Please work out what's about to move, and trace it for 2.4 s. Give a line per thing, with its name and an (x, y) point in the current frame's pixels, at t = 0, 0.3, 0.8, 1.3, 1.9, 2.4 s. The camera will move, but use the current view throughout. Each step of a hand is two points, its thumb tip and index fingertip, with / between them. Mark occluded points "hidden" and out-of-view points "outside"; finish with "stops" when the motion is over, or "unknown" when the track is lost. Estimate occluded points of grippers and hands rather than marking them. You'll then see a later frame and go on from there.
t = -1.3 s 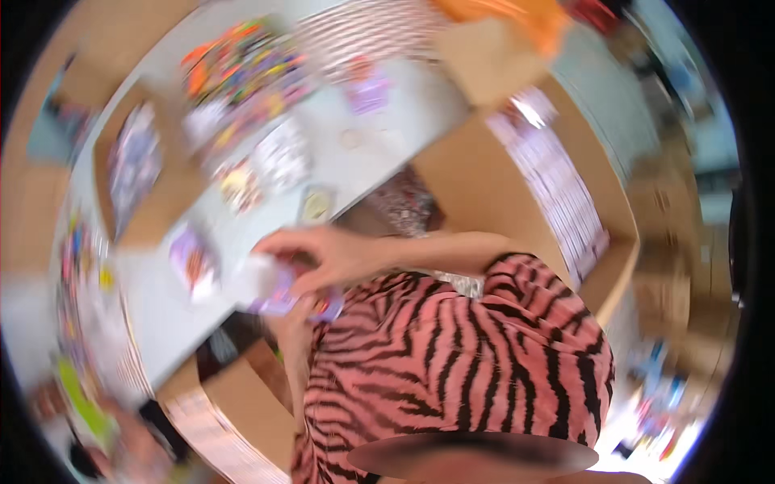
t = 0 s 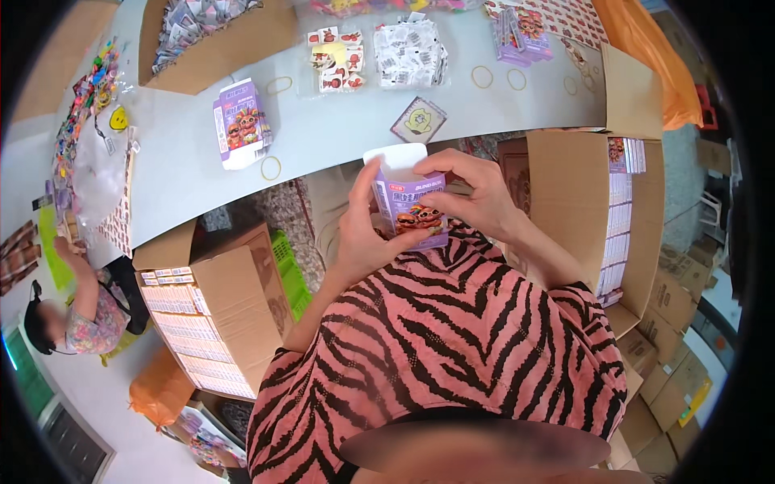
small purple cartoon-printed box: (411, 203) (410, 187) (396, 193) (397, 190) (395, 161) (393, 163)
left hand: (423, 232)/(371, 160) (437, 219)/(374, 140) (419, 207)/(376, 174) (382, 195)/(369, 185) (402, 179)/(384, 148) (391, 169)/(390, 142)
right hand: (426, 203)/(420, 172) (412, 197)/(418, 163) (411, 201)/(411, 171) (410, 189)/(416, 171) (411, 165)/(413, 138) (413, 163)/(403, 132)

